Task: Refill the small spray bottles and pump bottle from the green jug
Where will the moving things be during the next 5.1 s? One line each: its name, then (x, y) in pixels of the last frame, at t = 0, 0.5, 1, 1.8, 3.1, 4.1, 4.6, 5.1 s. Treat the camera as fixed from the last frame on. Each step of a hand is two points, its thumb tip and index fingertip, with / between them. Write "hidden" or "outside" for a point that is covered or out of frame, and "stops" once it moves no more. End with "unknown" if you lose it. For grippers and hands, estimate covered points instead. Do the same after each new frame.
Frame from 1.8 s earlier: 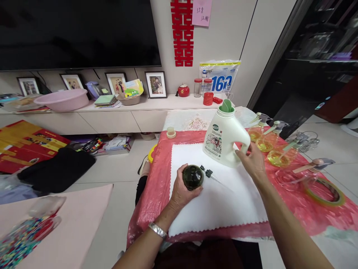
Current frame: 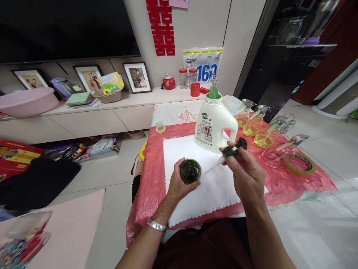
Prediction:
dark pump head with tube: (231, 150) (197, 147) (189, 155) (189, 160) stops
right hand: (228, 157)/(230, 143) (196, 153)/(194, 144) (191, 161)/(187, 153) (191, 166)/(187, 158) (190, 166)/(198, 145) (188, 166)/(198, 144) stops

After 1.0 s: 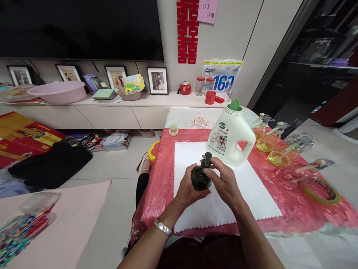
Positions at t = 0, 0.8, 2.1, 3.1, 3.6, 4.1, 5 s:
right hand: (205, 168)/(202, 160) (204, 173)/(201, 164) (202, 173)/(212, 153) (201, 173)/(212, 152) (200, 173)/(212, 151) (199, 173)/(211, 152) (200, 176)/(204, 155)

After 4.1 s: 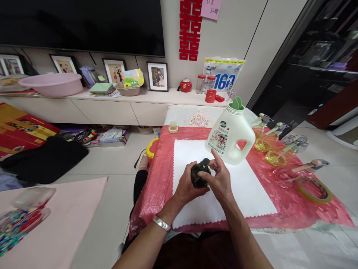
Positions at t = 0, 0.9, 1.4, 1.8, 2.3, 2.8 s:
dark green round bottle: (199, 176) (197, 176) (197, 175) (210, 176) (280, 188) (284, 189)
dark pump head with tube: (205, 165) (203, 164) (202, 164) (220, 163) (306, 181) (310, 184)
left hand: (208, 189)/(195, 162) (205, 184)/(195, 163) (204, 183)/(193, 162) (206, 190)/(193, 160) (206, 182)/(199, 165) (203, 181)/(202, 170)
right hand: (199, 170)/(211, 150) (200, 173)/(204, 153) (196, 172)/(199, 164) (213, 170)/(218, 168) (295, 184)/(298, 179) (301, 187)/(301, 180)

